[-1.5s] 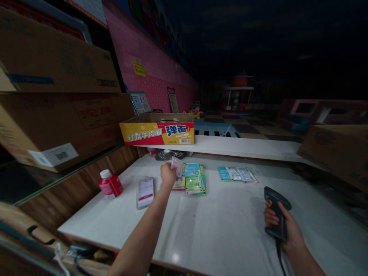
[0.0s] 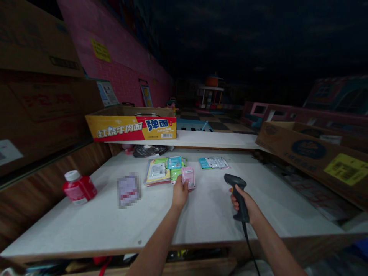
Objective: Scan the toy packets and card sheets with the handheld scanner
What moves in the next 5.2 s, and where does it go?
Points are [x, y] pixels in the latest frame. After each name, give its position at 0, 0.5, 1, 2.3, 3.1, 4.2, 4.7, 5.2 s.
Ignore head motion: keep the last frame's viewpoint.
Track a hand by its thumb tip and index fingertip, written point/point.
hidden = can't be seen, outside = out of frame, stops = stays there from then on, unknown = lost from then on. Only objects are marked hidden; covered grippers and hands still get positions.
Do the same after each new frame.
black handheld barcode scanner: [239, 195] [238, 181] [238, 181] [239, 183] [239, 183] [238, 198] [241, 184] [240, 183]
pink toy packet: [188, 177] [197, 171] [203, 160] [205, 162] [205, 162] [205, 162] [205, 162] hidden
blue toy packet: [175, 163] [175, 163] [175, 163] [176, 161] [188, 174] [190, 181] [203, 175] [204, 170]
left hand: [187, 180]/[187, 179] [196, 173]/[196, 175] [202, 161]/[202, 161] [177, 160]/[170, 157] [187, 172]/[185, 173] [190, 181]/[188, 181] [200, 173]/[197, 176] unknown
right hand: [234, 185]/[231, 190] [239, 176]/[236, 179] [238, 174]/[235, 177] [237, 178]/[235, 179] [237, 177]/[235, 180] [233, 189]/[229, 195] [240, 178]/[236, 181] [239, 177]/[235, 180]

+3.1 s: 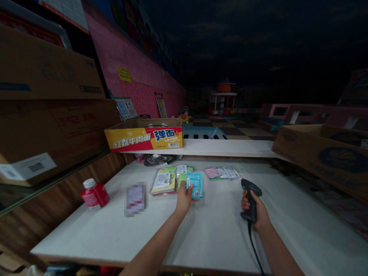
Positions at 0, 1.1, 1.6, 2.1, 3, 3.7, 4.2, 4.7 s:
black handheld barcode scanner: [251, 199] [248, 217] [253, 199] [252, 198] [252, 200] [253, 201] [242, 209] [232, 232]
blue toy packet: [194, 185] [196, 192] [211, 185] [213, 180] [215, 172] stops
green toy packet: [182, 180] [182, 180] [182, 180] [182, 180] [182, 180] [187, 177] [191, 194] [192, 194]
left hand: [192, 182]/[190, 183] [195, 193]/[193, 192] [206, 184]/[203, 187] unknown
right hand: [248, 191]/[246, 194] [241, 206]/[238, 213] [252, 192]/[248, 195] [251, 191]/[247, 194] [250, 193]/[247, 195] [250, 194]/[247, 197] [235, 201]/[233, 206] [222, 229]/[226, 235]

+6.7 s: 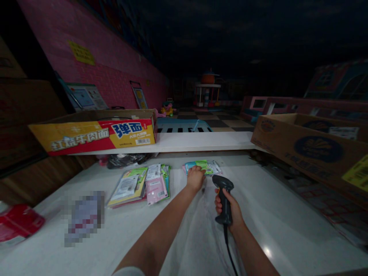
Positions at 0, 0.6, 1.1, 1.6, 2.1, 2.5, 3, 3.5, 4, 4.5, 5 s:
black handheld barcode scanner: [224, 196] [224, 199] [225, 201] [223, 202] [211, 210] [201, 244] [207, 228] [224, 204] [223, 201] [224, 203] [224, 205]
white toy packet: [127, 187] [127, 187] [127, 191] [119, 188] [163, 204] [165, 205] [165, 204] [169, 198] [189, 165] [192, 170] [192, 170]
left hand: [205, 177]/[206, 173] [164, 174]/[166, 170] [127, 195]/[112, 192] [117, 194]/[114, 192] [157, 213]/[157, 209] [158, 212]/[160, 206] [158, 212]/[159, 207] [164, 204]/[163, 203] [188, 167]/[186, 168] [188, 175]/[187, 181] [157, 205]/[164, 193]
right hand: [222, 189]/[217, 191] [221, 193]/[217, 194] [221, 196]/[217, 197] [219, 196]/[216, 198] [206, 204]/[204, 205] [190, 258]/[197, 250] [198, 227]/[199, 227] [223, 196]/[217, 198] [222, 193]/[216, 197] [222, 195]/[217, 198] [223, 198]/[217, 199]

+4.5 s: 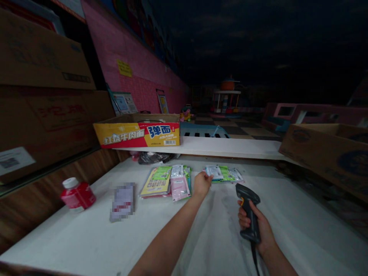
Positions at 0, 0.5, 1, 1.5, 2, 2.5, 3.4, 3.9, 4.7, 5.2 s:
black handheld barcode scanner: [249, 209] [249, 211] [250, 211] [230, 233] [230, 236] [252, 212] [252, 209] [254, 212] [252, 212] [251, 216]
pink toy packet: [179, 188] [179, 187] [182, 193] [184, 200] [185, 200] [189, 200] [234, 173] stops
green toy packet: [162, 173] [162, 173] [162, 173] [162, 173] [162, 173] [162, 173] [162, 173] [162, 173] [163, 173] [179, 194]
left hand: [211, 176]/[209, 182] [181, 200]/[187, 189] [183, 206]/[187, 200] [179, 204]/[184, 202] [180, 204]/[184, 203] [183, 208]/[189, 208] [229, 171]/[231, 173] [222, 180]/[224, 180] [163, 175]/[156, 171] [175, 196]/[173, 198]
right hand: [247, 201]/[241, 203] [248, 204]/[241, 204] [247, 206]/[242, 206] [223, 221]/[219, 225] [224, 222]/[220, 232] [253, 204]/[246, 208] [254, 200]/[247, 205] [254, 202]/[246, 205] [252, 206]/[246, 207] [248, 207]/[243, 210]

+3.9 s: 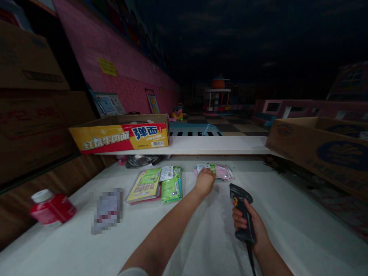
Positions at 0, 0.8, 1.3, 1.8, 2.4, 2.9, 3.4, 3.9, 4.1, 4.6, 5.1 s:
black handheld barcode scanner: [243, 209] [242, 210] [240, 214] [212, 249] [224, 233] [241, 210] [239, 211] stops
green toy packet: [151, 176] [152, 177] [167, 199] [167, 200] [166, 199] [188, 190] [212, 167] [209, 171] stops
white toy packet: [167, 173] [167, 173] [167, 173] [167, 173] [167, 173] [167, 173] [167, 173] [167, 173] [167, 173] [169, 174] [180, 182]
left hand: [212, 179]/[215, 179] [151, 179]/[143, 176] [162, 202]/[161, 203] [164, 204]/[163, 206] [163, 204]/[163, 205] [183, 191]/[181, 192] [209, 169]/[210, 166] [184, 172]/[185, 173] [174, 179]/[170, 172] [172, 179]/[164, 175] [178, 184]/[175, 182]
right hand: [242, 200]/[236, 203] [241, 204]/[235, 205] [236, 205]/[232, 209] [201, 243]/[203, 243] [218, 226]/[214, 229] [242, 203]/[234, 208] unknown

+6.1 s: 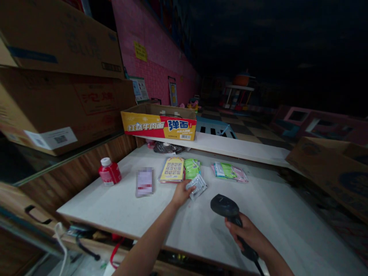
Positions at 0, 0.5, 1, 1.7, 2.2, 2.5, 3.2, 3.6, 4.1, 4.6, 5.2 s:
black handheld barcode scanner: [233, 219] [258, 211] [256, 207] [256, 207] [257, 209] [257, 210] [257, 210] [257, 209] [244, 210] [231, 218] [255, 212]
white toy packet: [197, 186] [202, 182] [231, 166] [240, 170] stops
green toy packet: [192, 172] [192, 172] [192, 172] [192, 172] [192, 172] [192, 172] [196, 174] [199, 164] [195, 181] [194, 181] [202, 184]
left hand: [196, 187]/[196, 185] [201, 181]/[200, 180] [230, 170]/[228, 166] [237, 176]/[236, 172] [234, 178]/[235, 172] [207, 179]/[209, 172] [200, 170]/[194, 168] [197, 165]/[196, 164] [193, 182]/[191, 182] [191, 183]/[191, 183] [200, 183]/[196, 186]
right hand: [225, 222]/[227, 223] [260, 205]/[252, 207] [259, 202]/[253, 207] [259, 200]/[251, 203] [258, 203]/[254, 208] [258, 204]/[253, 207] [257, 204]/[252, 206] [258, 204]/[251, 206] [240, 204]/[235, 206] [223, 212]/[223, 217] [256, 205]/[248, 208]

